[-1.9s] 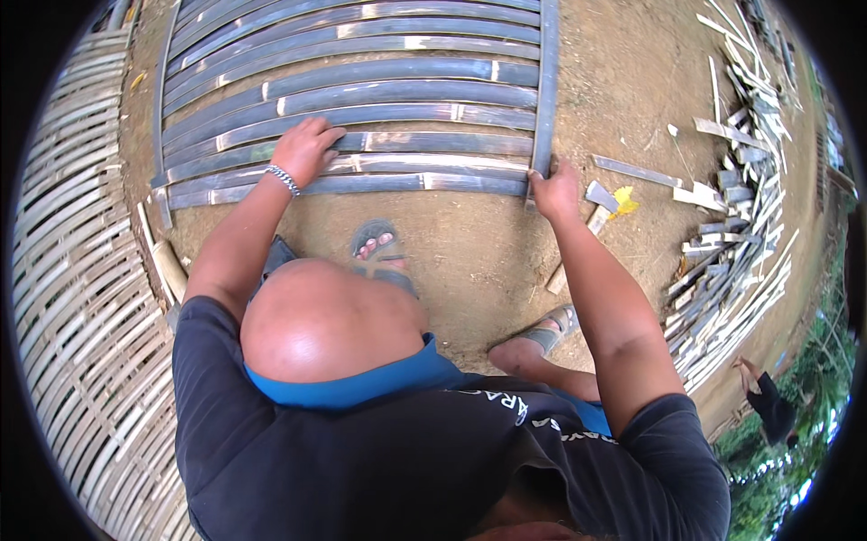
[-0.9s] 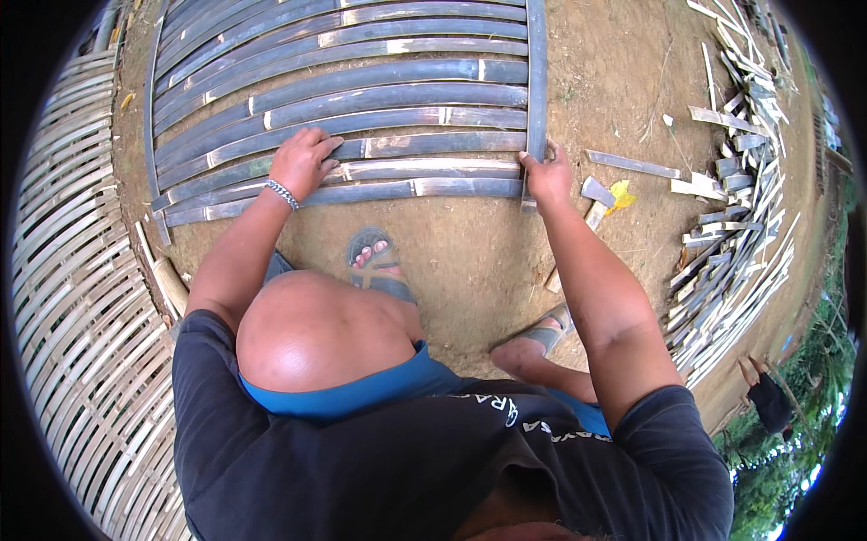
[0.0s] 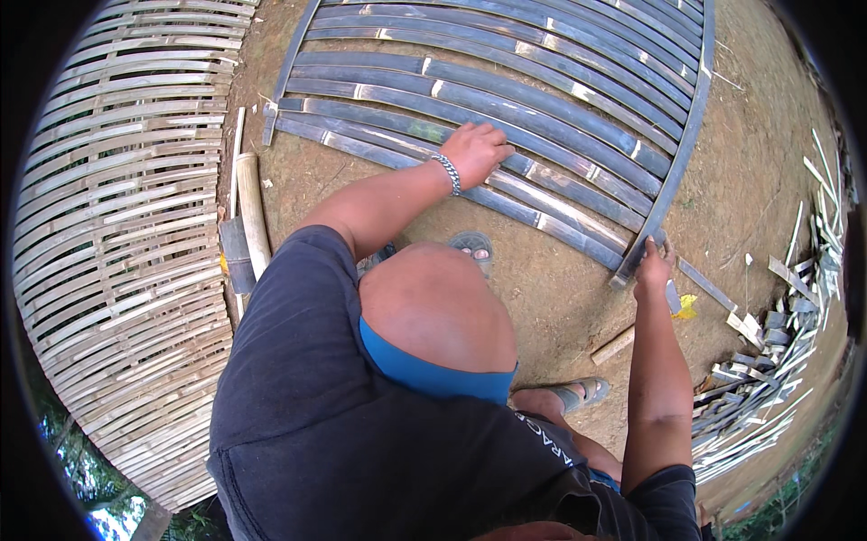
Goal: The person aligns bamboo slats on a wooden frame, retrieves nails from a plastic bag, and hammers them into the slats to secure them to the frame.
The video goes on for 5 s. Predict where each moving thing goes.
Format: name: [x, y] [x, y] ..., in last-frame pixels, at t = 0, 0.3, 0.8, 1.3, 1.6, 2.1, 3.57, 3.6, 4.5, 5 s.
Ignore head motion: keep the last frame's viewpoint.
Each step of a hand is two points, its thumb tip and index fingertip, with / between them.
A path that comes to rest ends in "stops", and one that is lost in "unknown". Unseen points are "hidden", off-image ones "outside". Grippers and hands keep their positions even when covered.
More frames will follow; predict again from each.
dark bamboo slat with green patch: [467, 145] [469, 141] [467, 140] [488, 146] [491, 148] [491, 148] [503, 148] stops
blue-gray bamboo frame rail: [696, 115] [700, 107] [697, 112] [679, 165] [678, 167] [678, 165] [700, 115] stops
left hand: [493, 162]/[508, 151] [501, 159]/[513, 155] [478, 149]/[490, 140] [470, 151]/[481, 135] [470, 152]/[482, 134] [467, 150]/[479, 134] [475, 177]/[478, 163] [469, 183]/[470, 169] [374, 266]/[367, 265] [371, 271]/[366, 266]
right hand: [648, 237]/[659, 240] [653, 235]/[664, 237] [642, 233]/[656, 232] [631, 235]/[646, 230] [630, 235]/[645, 230] [629, 234]/[647, 232] [614, 302]/[627, 292] [615, 304]/[628, 293] [674, 268]/[680, 256] [657, 286]/[663, 274]

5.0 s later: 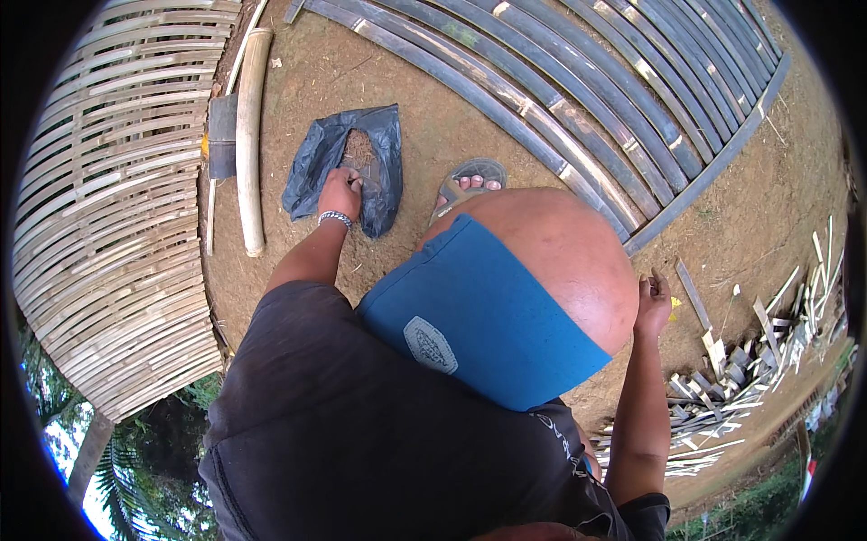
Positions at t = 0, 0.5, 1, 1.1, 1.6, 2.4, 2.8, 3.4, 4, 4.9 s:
small metal nail: hidden hidden hidden hidden hidden hidden hidden [576, 260] [597, 220] [654, 215]
left hand: [355, 182]/[351, 175] [353, 178]/[350, 174] [350, 177]/[344, 172] [351, 181]/[348, 176] [363, 175]/[361, 172] [353, 159]/[349, 161] [522, 181]/[513, 176] [573, 270]/[581, 260] [596, 222]/[595, 222] [654, 217]/[656, 213]
right hand: [644, 278]/[652, 270] [646, 266]/[654, 259] [646, 271]/[655, 262] [645, 270]/[654, 261] [642, 264]/[650, 256] [623, 271]/[632, 265] [565, 248]/[570, 238] [580, 267]/[571, 262] [576, 260]/[578, 256] [597, 305]/[599, 306]

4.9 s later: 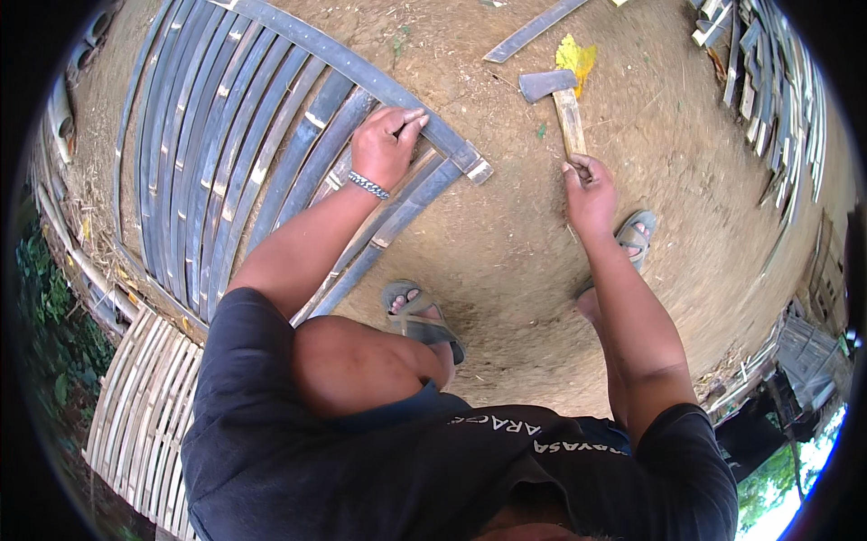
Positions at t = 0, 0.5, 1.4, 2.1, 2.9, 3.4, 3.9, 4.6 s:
hatchet with wooden handle: [570, 128] [570, 129] [484, 164] [493, 159] [495, 159] [526, 170] [495, 148] [486, 148]
left hand: [423, 119]/[419, 113] [422, 121]/[419, 116] [430, 119]/[426, 119] [427, 126]/[420, 104] [405, 142]/[403, 98] [408, 139]/[406, 95] unknown
right hand: [566, 168]/[571, 161] [577, 173]/[589, 158] [502, 200]/[507, 172] [511, 197]/[516, 172] [509, 192]/[509, 159] [512, 194]/[514, 161] [518, 183]/[523, 162] [510, 179]/[519, 165]

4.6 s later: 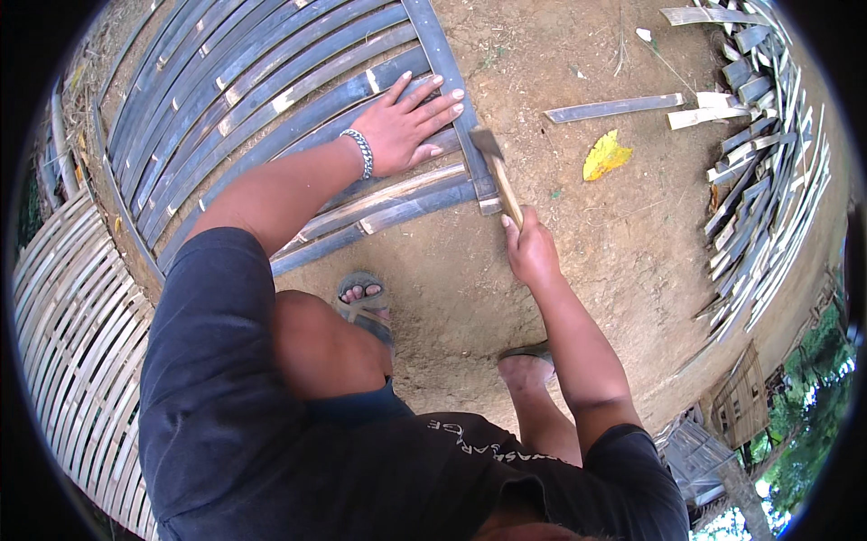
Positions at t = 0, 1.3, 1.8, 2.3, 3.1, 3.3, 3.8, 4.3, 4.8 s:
hatchet with wooden handle: [504, 187] [586, 243] stops
pale streaked bamboo slat: [335, 219] [335, 212] [342, 206] stops
blue-gray bamboo frame rail: [442, 61] [433, 84] [437, 83] [441, 79] [439, 67] [441, 66] [441, 62] stops
left hand: [438, 146]/[459, 105] [412, 193]/[417, 178] [419, 186]/[417, 176] [419, 187]/[417, 175] [428, 180]/[425, 169] [428, 180]/[426, 168] [429, 181]/[428, 168] [431, 181]/[429, 169] [437, 180]/[432, 170]
right hand: [508, 221]/[519, 212] [484, 204]/[510, 169] [481, 202]/[501, 163] [480, 203]/[500, 161] [478, 200]/[500, 161] [473, 188]/[496, 158] [470, 178]/[490, 156] stops

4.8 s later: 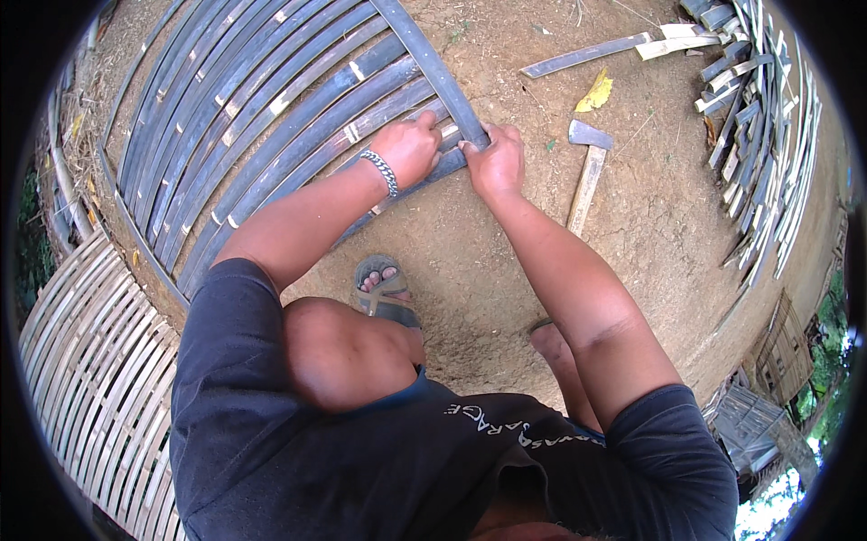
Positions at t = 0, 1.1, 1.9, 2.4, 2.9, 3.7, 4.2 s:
pale streaked bamboo slat: [347, 187] [345, 185] [343, 184] [344, 182] [345, 181] [364, 184] [370, 179]
left hand: [433, 154]/[427, 146] [437, 156]/[422, 141] [434, 157]/[423, 142] [437, 156]/[424, 140] [437, 156]/[426, 140] [438, 161]/[439, 151] [455, 205]/[452, 199]
right hand: [465, 146]/[485, 128] [465, 147]/[485, 129] [466, 150]/[482, 130] [465, 149]/[482, 128] [462, 151]/[480, 129] [501, 205]/[503, 199] [504, 201]/[504, 196]

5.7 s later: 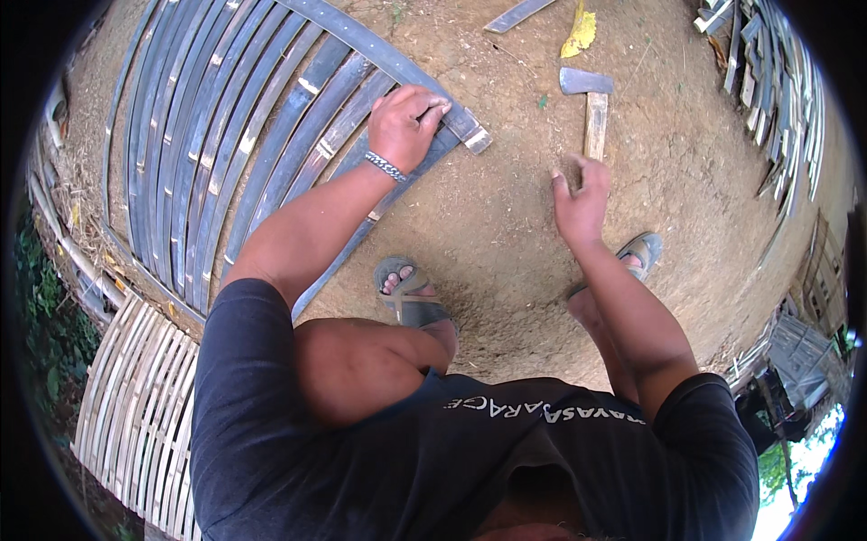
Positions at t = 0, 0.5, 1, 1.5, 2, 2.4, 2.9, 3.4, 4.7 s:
hatchet with wooden handle: [595, 137] [599, 131] [521, 159] [505, 154] [508, 157] [504, 153] [517, 136] [583, 192] [629, 113]
left hand: [444, 108]/[441, 105] [447, 111]/[443, 107] [447, 110]/[444, 107] [446, 112]/[443, 108] [415, 98]/[416, 58] [415, 100]/[416, 59] [415, 100]/[415, 60] [415, 102]/[416, 61] [353, 279]/[316, 277]
right hand: [561, 177]/[576, 155] [585, 179]/[611, 150] [519, 195]/[526, 164] [520, 192]/[525, 167] [516, 192]/[523, 166] [517, 188]/[523, 163] [521, 183]/[530, 167] [517, 188]/[524, 173] [588, 139]/[615, 113]

